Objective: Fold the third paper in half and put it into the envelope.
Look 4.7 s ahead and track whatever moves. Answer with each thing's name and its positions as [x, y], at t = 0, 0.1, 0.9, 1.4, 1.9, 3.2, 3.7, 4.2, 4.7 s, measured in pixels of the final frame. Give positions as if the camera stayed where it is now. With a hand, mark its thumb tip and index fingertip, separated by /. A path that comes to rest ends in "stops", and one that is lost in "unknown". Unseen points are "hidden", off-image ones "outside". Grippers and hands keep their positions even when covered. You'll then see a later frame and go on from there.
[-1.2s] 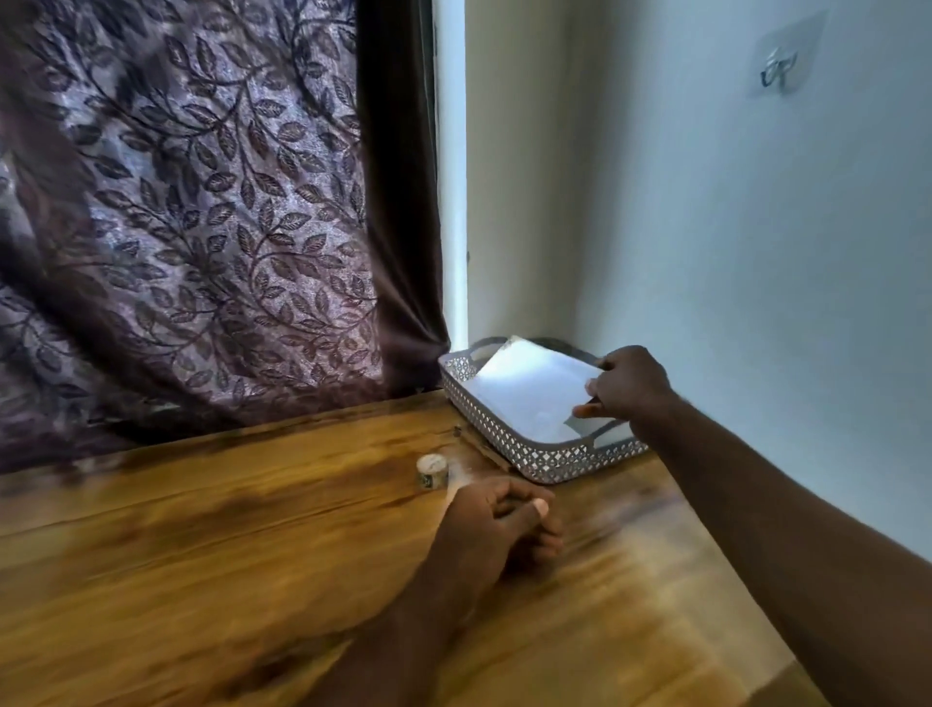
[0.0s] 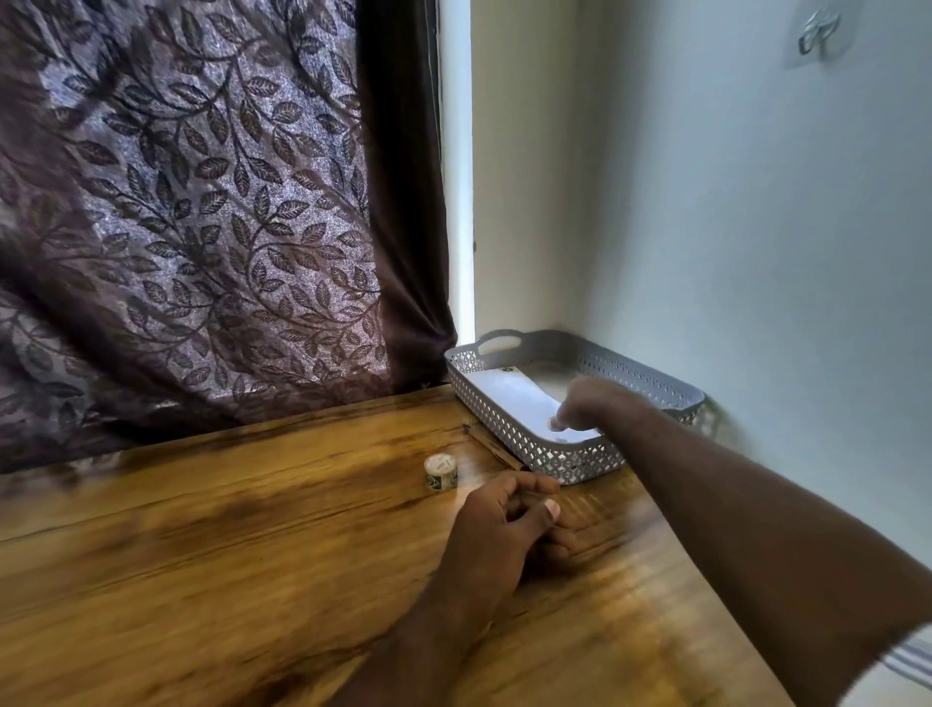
small tape roll: [440, 471] [440, 471] [440, 471] [445, 474] [428, 447] [549, 501] [591, 512] [603, 519] [668, 474]
slim brown pen: [492, 446] [492, 446] [492, 446] hidden hidden [621, 477] [638, 478] [659, 480] [659, 480]
left hand: [551, 503]/[556, 487] [541, 497]/[551, 478] [462, 476]/[421, 413] [453, 478]/[445, 444] [445, 446]/[424, 432] [556, 526]/[551, 474] [597, 533]/[592, 480] [590, 549]/[594, 467] [583, 523]/[583, 468]
right hand: [550, 426]/[575, 407] [549, 415]/[572, 401] [478, 476]/[477, 463] [483, 450]/[483, 444] [482, 474]/[481, 460] [655, 465]/[649, 461] [615, 512]/[604, 476] [602, 541]/[594, 493] [651, 476]/[680, 463]

